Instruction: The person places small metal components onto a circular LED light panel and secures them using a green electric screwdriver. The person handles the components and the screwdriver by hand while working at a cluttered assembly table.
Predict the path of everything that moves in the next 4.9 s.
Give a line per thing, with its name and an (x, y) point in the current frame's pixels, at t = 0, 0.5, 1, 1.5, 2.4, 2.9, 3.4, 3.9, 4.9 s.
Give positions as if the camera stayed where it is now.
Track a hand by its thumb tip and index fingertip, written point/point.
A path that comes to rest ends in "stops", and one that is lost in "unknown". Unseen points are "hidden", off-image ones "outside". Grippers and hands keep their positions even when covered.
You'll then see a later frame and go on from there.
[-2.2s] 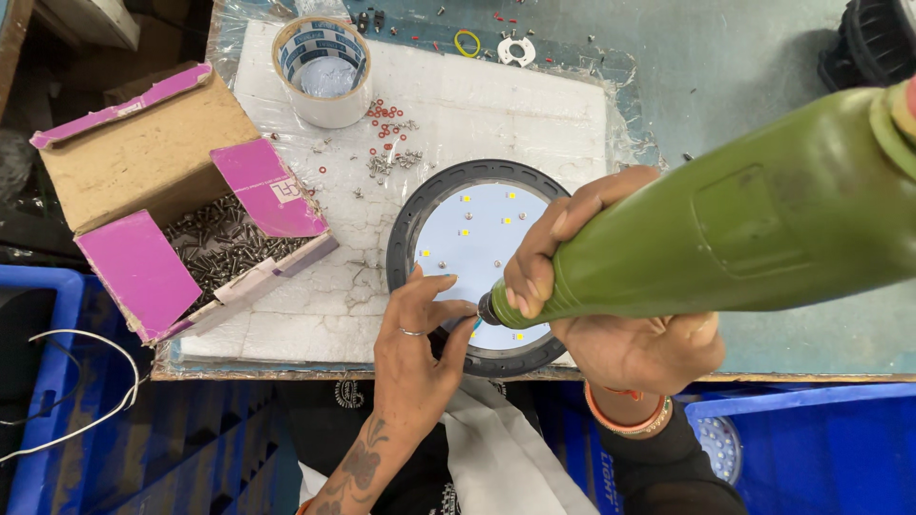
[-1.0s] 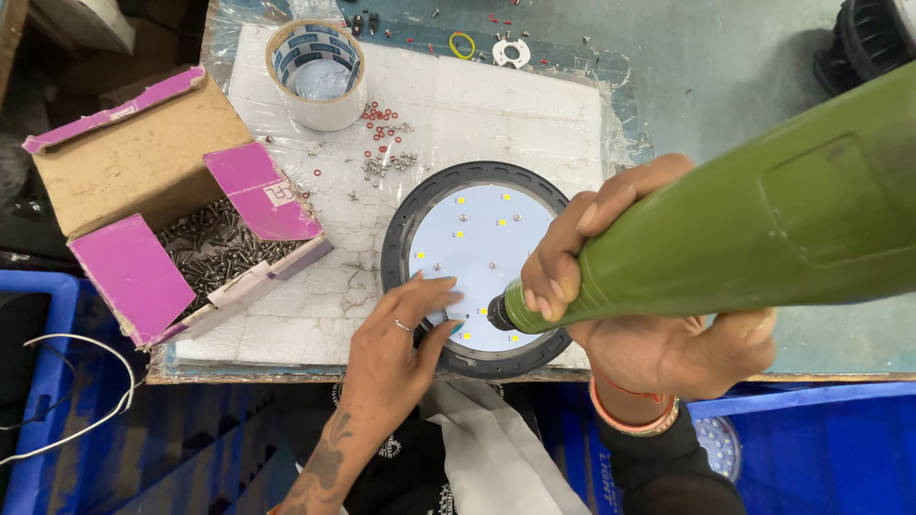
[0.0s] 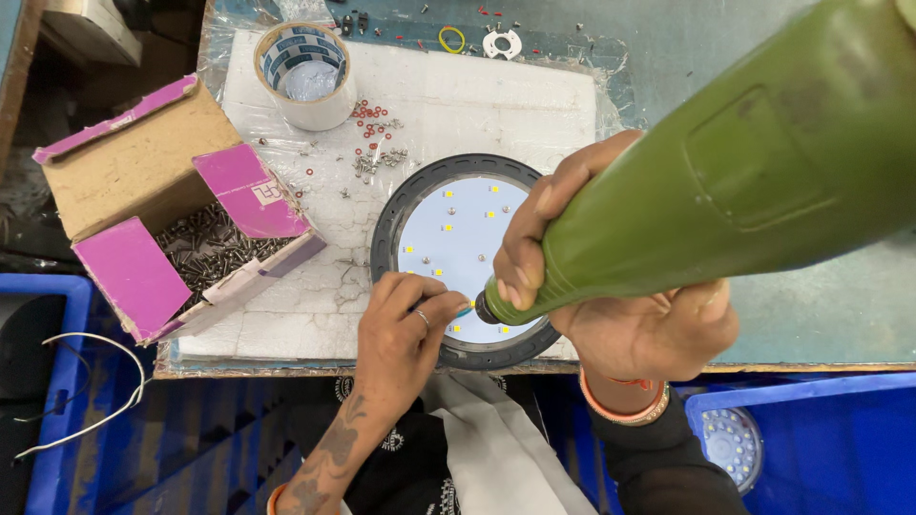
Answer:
green electric screwdriver: (708, 193) (705, 182) (700, 170) (693, 174) (650, 191) (647, 192) (649, 178) (633, 182) (632, 187)
left hand: (452, 313)/(462, 297) (456, 318)/(458, 299) (455, 324)/(458, 309) (457, 319)/(460, 301) (458, 320)/(454, 302) (474, 338)/(453, 286) (463, 340)/(452, 281) (473, 336)/(457, 290) (474, 337)/(458, 290)
right hand: (718, 257)/(565, 212) (665, 299)/(543, 199) (655, 282)/(539, 195) (637, 280)/(534, 198) (635, 308)/(516, 212) (641, 302)/(515, 209) (666, 282)/(521, 205) (639, 290)/(510, 207) (624, 299)/(505, 214)

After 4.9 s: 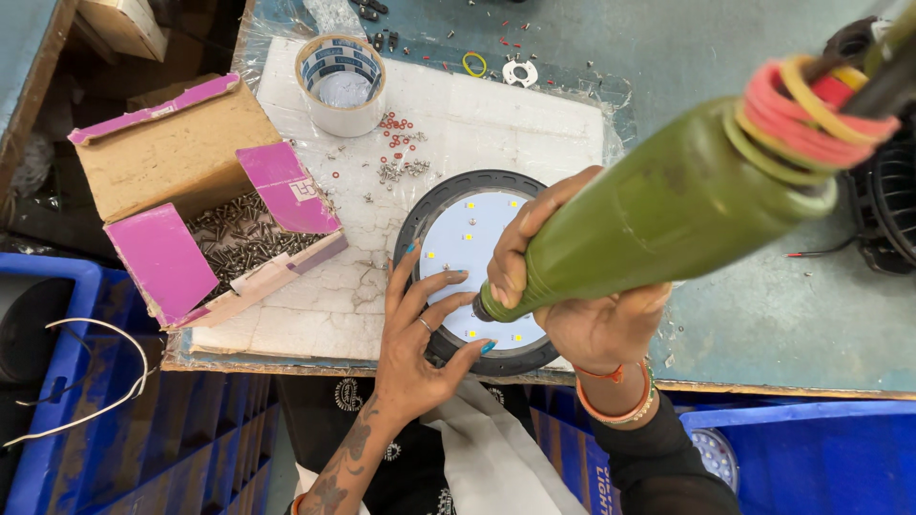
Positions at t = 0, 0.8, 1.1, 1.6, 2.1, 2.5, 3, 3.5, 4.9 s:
green electric screwdriver: (670, 203) (687, 217) (690, 222) (690, 231) (793, 216) (765, 220) (744, 206) (711, 156) hidden
left hand: (485, 344)/(474, 298) (484, 346)/(475, 298) (483, 346)/(476, 299) (485, 346)/(477, 299) (464, 320)/(469, 314) (407, 294)/(414, 270) (415, 283)/(378, 218) (450, 261)/(407, 206) (460, 327)/(442, 225)
right hand: (669, 294)/(543, 224) (681, 302)/(552, 227) (682, 309)/(552, 232) (680, 315)/(553, 237) (887, 299)/(648, 223) (886, 275)/(740, 212) (807, 219)/(745, 217) (731, 181)/(723, 134) (501, 345)/(529, 340)

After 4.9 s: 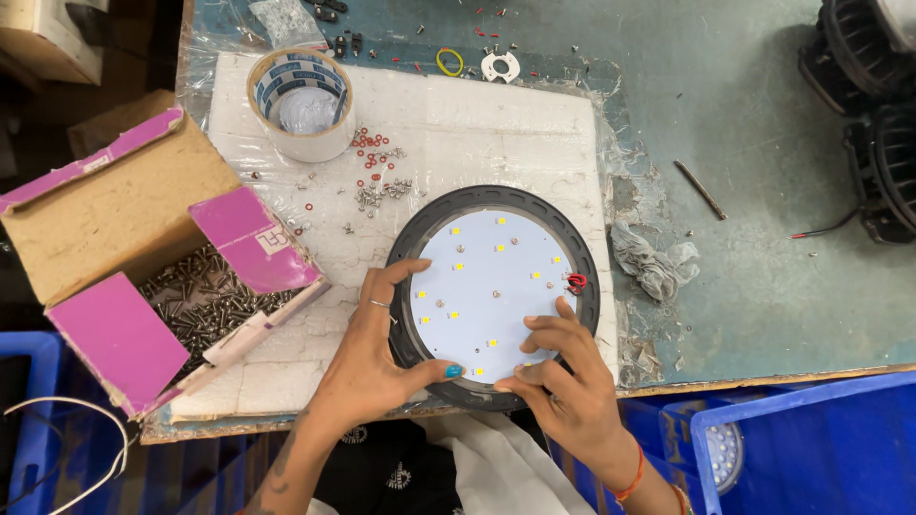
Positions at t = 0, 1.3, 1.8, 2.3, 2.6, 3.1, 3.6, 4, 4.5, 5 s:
round LED panel in black housing: (492, 298) (506, 312) stops
small metal screw: (390, 319) (390, 319) hidden hidden hidden hidden (410, 318) (442, 307) (457, 323) (454, 313)
tiny red washer: hidden hidden hidden hidden hidden hidden (424, 342) (455, 319) (460, 315) (463, 313)
left hand: (452, 373)/(423, 265) (353, 338)/(355, 321) (378, 330)/(380, 310) (357, 329)/(357, 311) (358, 332)/(358, 315) (364, 343)/(364, 325) (415, 338)/(408, 320) (425, 331)/(427, 312) (447, 328)/(442, 314) (452, 328)/(443, 319)
right hand: (498, 386)/(527, 380) (453, 60)/(480, 14) (415, 145)/(410, 139) (399, 147)/(402, 141) (424, 139)/(417, 132) (423, 165)/(425, 159) (428, 354)/(419, 339) (466, 318)/(454, 300) (500, 306)/(504, 316) (473, 315)/(461, 299)

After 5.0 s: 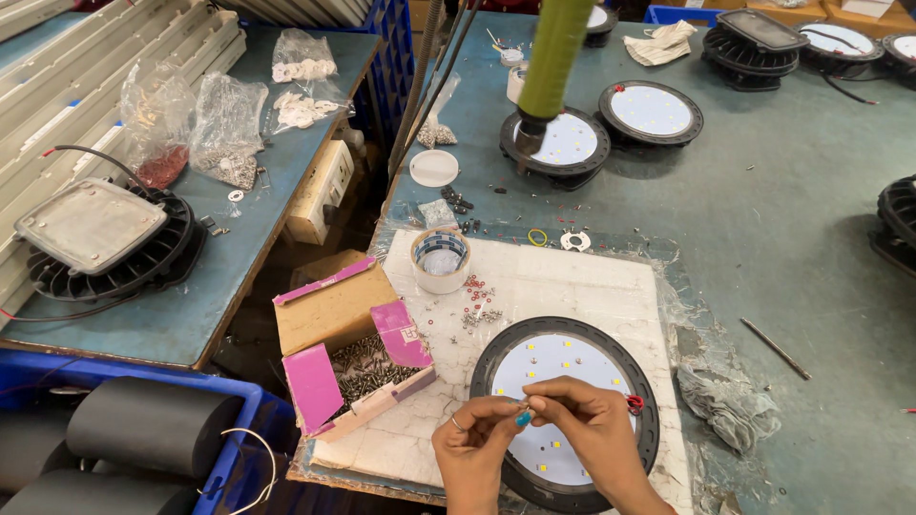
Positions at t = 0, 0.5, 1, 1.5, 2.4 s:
left hand: (519, 415)/(512, 406) (508, 418)/(506, 410) (508, 417)/(494, 414) (521, 421)/(525, 411) (519, 424)/(518, 411)
right hand: (536, 402)/(527, 390) (539, 408)/(559, 351) (536, 408)/(556, 356) (542, 412)/(566, 382) (548, 425)/(563, 380)

